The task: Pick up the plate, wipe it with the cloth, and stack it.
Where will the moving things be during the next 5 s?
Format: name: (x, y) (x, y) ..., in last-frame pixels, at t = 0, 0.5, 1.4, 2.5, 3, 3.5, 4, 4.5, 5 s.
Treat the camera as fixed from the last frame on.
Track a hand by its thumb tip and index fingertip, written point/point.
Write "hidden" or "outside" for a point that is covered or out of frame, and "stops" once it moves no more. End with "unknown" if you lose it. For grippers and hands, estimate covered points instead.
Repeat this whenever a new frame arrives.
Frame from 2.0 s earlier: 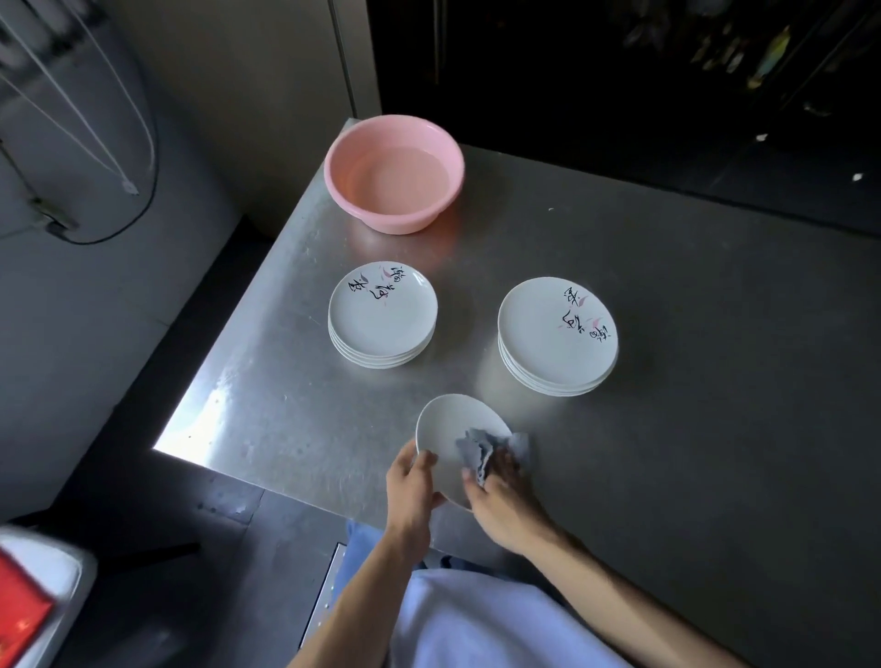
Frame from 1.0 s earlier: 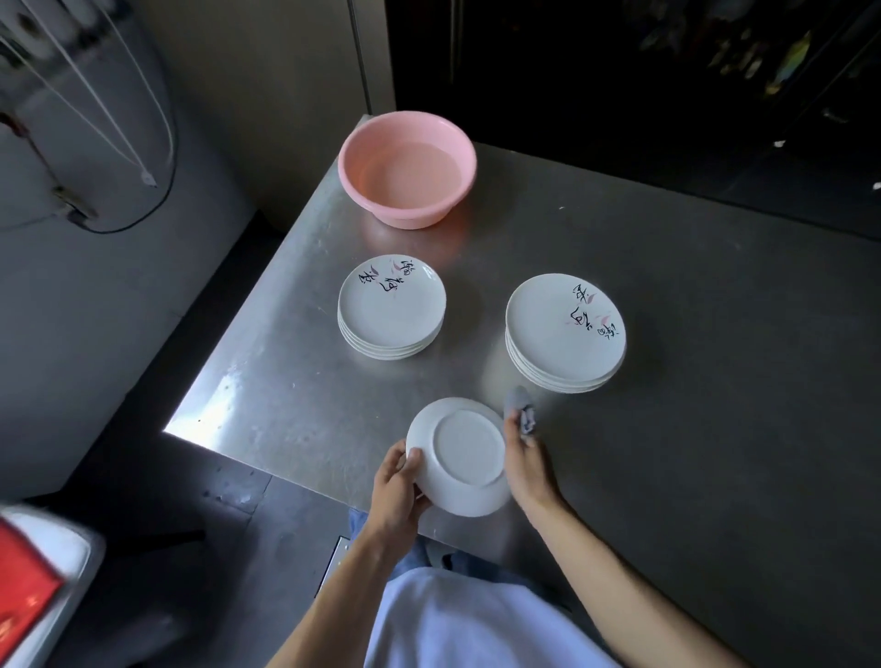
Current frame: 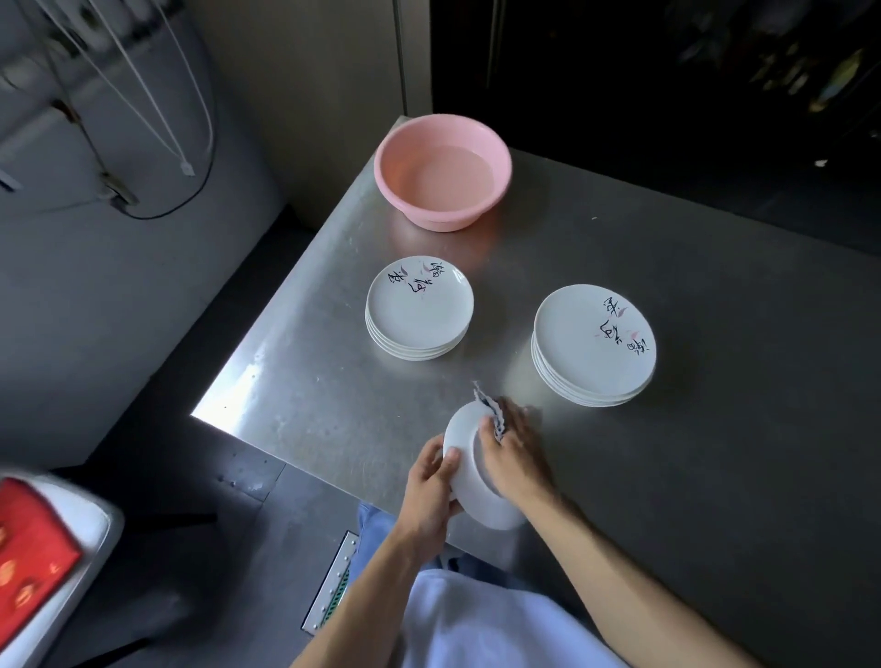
grey cloth: (491, 412) (494, 410) (459, 410) (483, 395) (457, 403) (491, 393) (485, 395) (494, 409) (547, 416)
white plate with calligraphy: (487, 464) (478, 457) (473, 455) (487, 444) (484, 448) (488, 437) (484, 439) (476, 397) (487, 453)
left hand: (458, 448)/(468, 442) (449, 443)/(460, 434) (453, 439)/(464, 424) (467, 432)/(478, 415) (462, 431)/(473, 419) (473, 432)/(477, 427) (466, 431)/(476, 417) (459, 392)/(476, 393) (430, 427)/(457, 429)
right hand: (487, 416)/(490, 392) (483, 419)/(481, 391) (453, 427)/(457, 391) (473, 406)/(476, 378) (453, 423)/(443, 393) (493, 403)/(494, 374) (488, 403)/(489, 378) (509, 437)/(502, 393) (542, 417)/(534, 407)

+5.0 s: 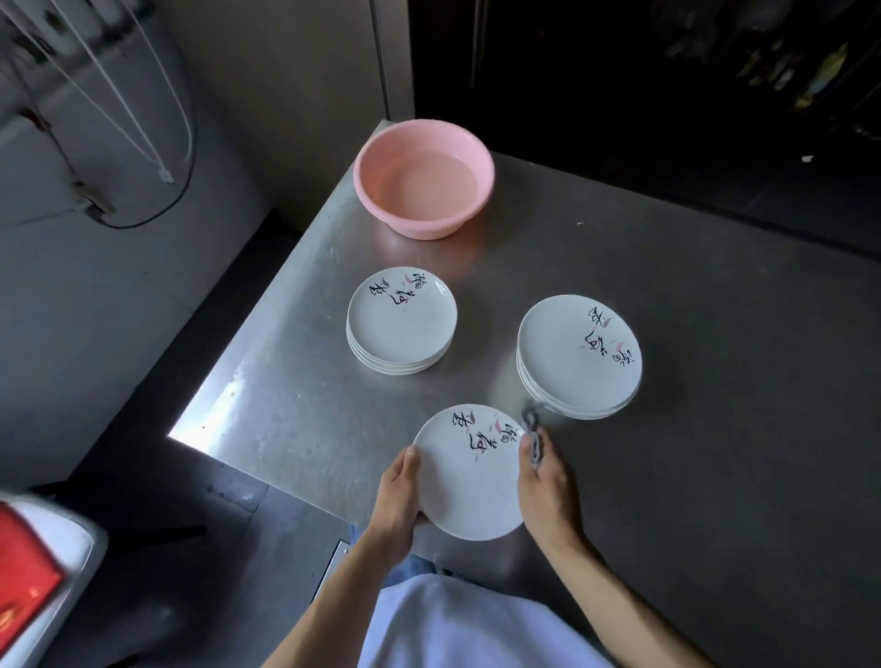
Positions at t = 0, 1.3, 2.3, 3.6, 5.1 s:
grey cloth: (533, 432) (510, 444) (460, 362) (485, 483) (482, 448)
white plate with calligraphy: (472, 471) (574, 340) (579, 352) stops
white plate with calligraphy: (402, 315) (402, 315) (403, 315) (467, 452) (491, 480)
left hand: (413, 445)/(442, 447) (524, 301)/(536, 323) (367, 311)/(344, 283) (414, 425)/(436, 416) (452, 489)/(443, 495)
right hand: (527, 435)/(519, 423) (515, 437)/(509, 455) (469, 342)/(460, 340) (454, 525)/(449, 486) (474, 453)/(471, 430)

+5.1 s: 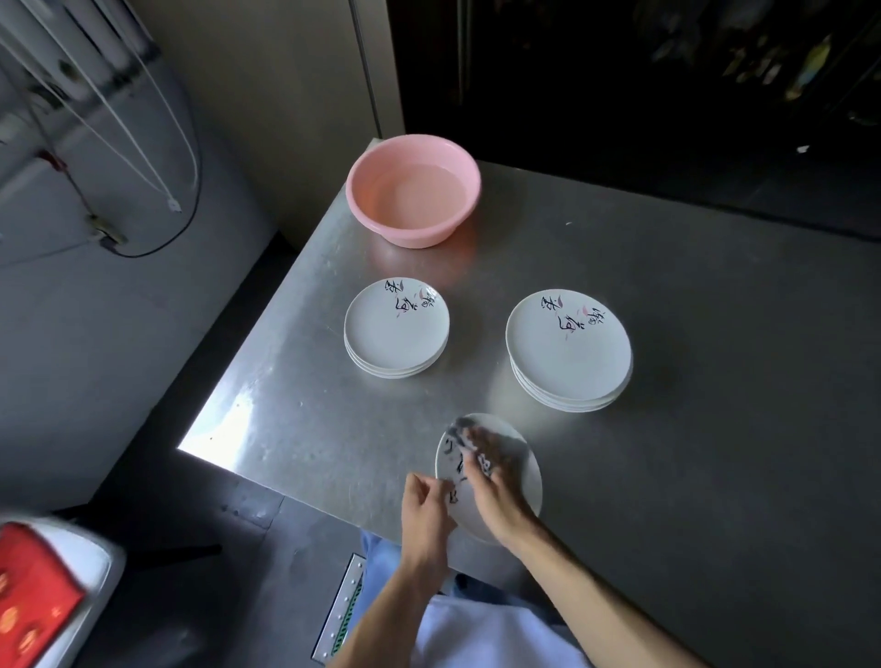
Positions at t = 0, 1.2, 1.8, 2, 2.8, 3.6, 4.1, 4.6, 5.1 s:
grey cloth: (479, 445) (468, 461) (486, 449) (490, 446) (506, 446) (469, 442) (543, 439) (486, 460) (483, 458)
white plate with calligraphy: (489, 477) (497, 489) (502, 489) (498, 479) (475, 461) (495, 452) (482, 475) (481, 489) (475, 485)
left hand: (450, 486)/(441, 493) (466, 507)/(478, 483) (467, 505)/(479, 471) (463, 500)/(477, 464) (455, 493)/(459, 457) (443, 465)/(478, 454) (429, 469)/(458, 473) (441, 475)/(458, 480) (442, 464)/(460, 463)
right hand: (470, 450)/(467, 428) (467, 473)/(462, 444) (472, 460)/(481, 432) (475, 457)/(479, 431) (480, 447)/(489, 427) (455, 455)/(462, 426) (525, 443)/(520, 425) (466, 479)/(464, 445) (466, 470)/(474, 434)

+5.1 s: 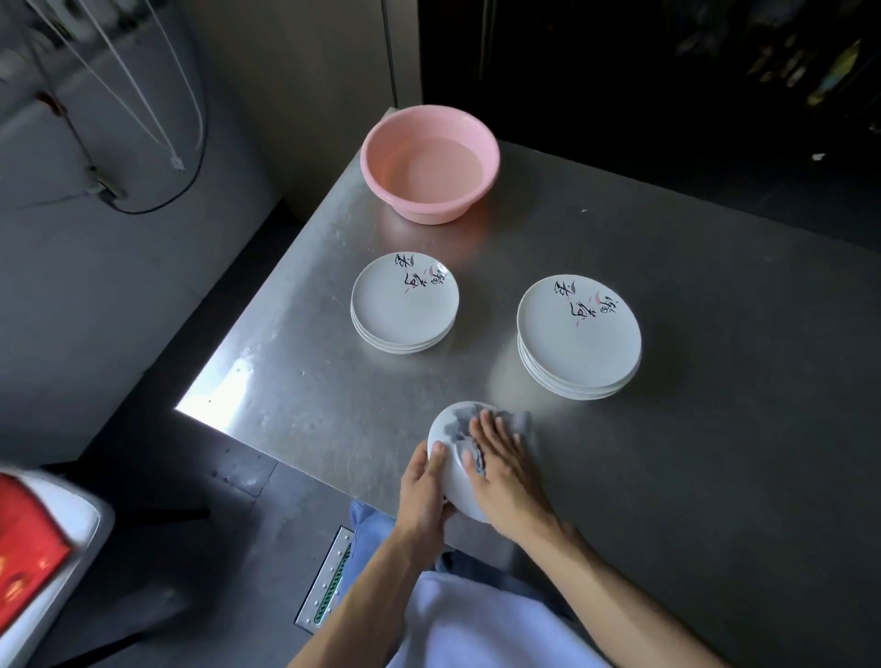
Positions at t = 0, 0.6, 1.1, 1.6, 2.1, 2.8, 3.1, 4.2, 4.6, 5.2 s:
grey cloth: (485, 438) (450, 432) (468, 427) (500, 407) (498, 393) (497, 394) (456, 414) (480, 441) (503, 409) (485, 437)
white plate with calligraphy: (478, 463) (485, 460) (483, 468) (482, 460) (479, 440) (482, 443) (485, 452) (459, 451) (476, 412) (490, 458)
left hand: (444, 441)/(462, 442) (459, 471)/(471, 462) (461, 459)/(469, 457) (459, 446)/(469, 433) (461, 446)/(460, 432) (461, 443)/(462, 429) (460, 441)/(471, 431) (429, 431)/(441, 431) (426, 405)/(444, 410) (435, 434)/(462, 440)
right hand: (467, 449)/(477, 414) (438, 462)/(427, 430) (466, 441)/(465, 411) (490, 415)/(494, 393) (496, 398)/(493, 381) (494, 402)/(500, 380) (454, 429)/(445, 401) (477, 463)/(481, 425) (513, 412)/(510, 394) (458, 451)/(460, 421)

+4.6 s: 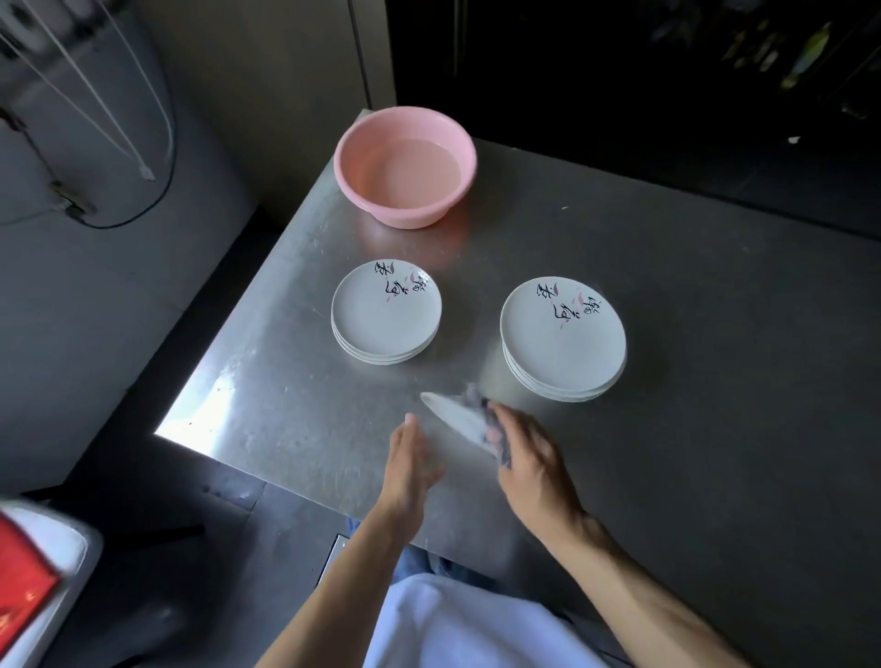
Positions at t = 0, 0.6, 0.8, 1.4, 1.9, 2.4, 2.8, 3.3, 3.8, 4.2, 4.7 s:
grey cloth: (489, 419) (474, 445) (455, 471) (474, 437) (492, 443) (488, 431) (481, 413) (439, 316) (443, 331) (463, 399) (498, 433)
white plate with calligraphy: (463, 421) (480, 467) (447, 446) (402, 378) (528, 318) (565, 323) stops
white plate with calligraphy: (387, 307) (387, 307) (387, 307) (387, 307) (387, 307) (387, 307) (387, 307) (388, 311) (390, 323) (469, 422) (477, 451)
left hand: (412, 417)/(431, 420) (422, 446)/(450, 451) (386, 438)/(414, 450) (335, 383)/(364, 375) (471, 299)/(491, 296) (505, 297)/(505, 321) (499, 303)/(496, 323) (336, 308)/(339, 302) (336, 289)/(345, 294) (417, 393)/(440, 381) (429, 426)/(448, 413)
right hand: (499, 422)/(496, 403) (447, 462)/(448, 430) (441, 508)/(427, 476) (480, 464)/(476, 431) (501, 444)/(487, 434) (497, 427)/(485, 427) (497, 381)/(480, 386) (444, 297)/(442, 287) (458, 304)/(436, 314) (435, 408)/(443, 378) (463, 437)/(473, 414)

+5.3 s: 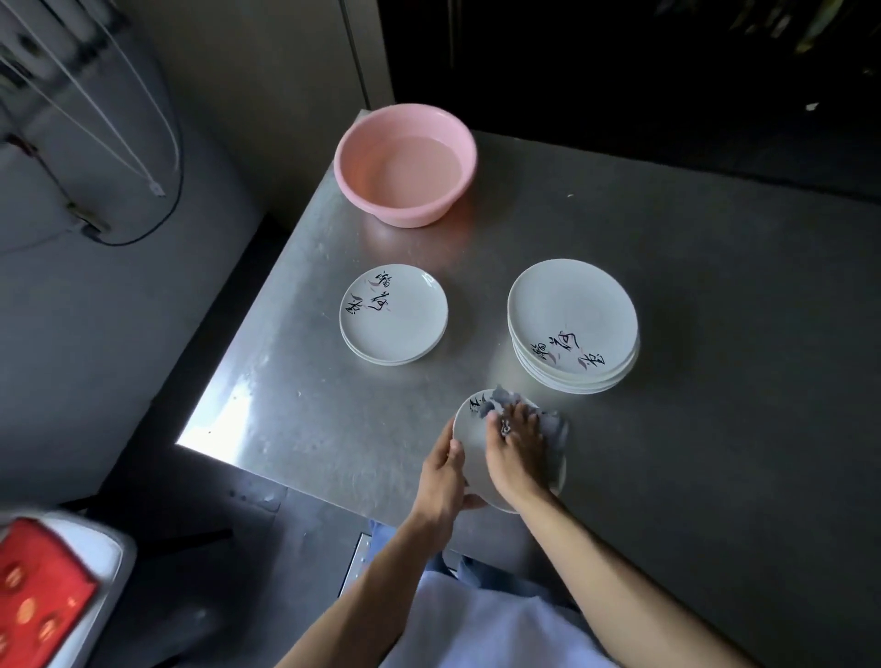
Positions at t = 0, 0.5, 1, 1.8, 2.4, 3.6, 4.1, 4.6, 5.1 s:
grey cloth: (526, 421) (517, 426) (447, 430) (447, 429) (505, 420) (501, 419) (446, 421) (467, 451) (530, 382)
white plate with calligraphy: (508, 450) (511, 464) (498, 455) (495, 460) (486, 447) (491, 457) (483, 463) (489, 446) (486, 429)
left hand: (455, 434)/(471, 413) (461, 442)/(470, 420) (463, 455)/(459, 452) (452, 467)/(440, 467) (452, 470)/(456, 437) (458, 471)/(461, 440) (447, 461)/(444, 470) (426, 431)/(470, 434) (433, 420)/(458, 428)
right hand: (495, 416)/(513, 401) (483, 426)/(500, 406) (452, 441)/(445, 415) (450, 428)/(438, 426) (485, 417)/(505, 406) (468, 424)/(486, 402) (446, 428)/(432, 411) (447, 469)/(459, 424) (523, 397)/(515, 395)

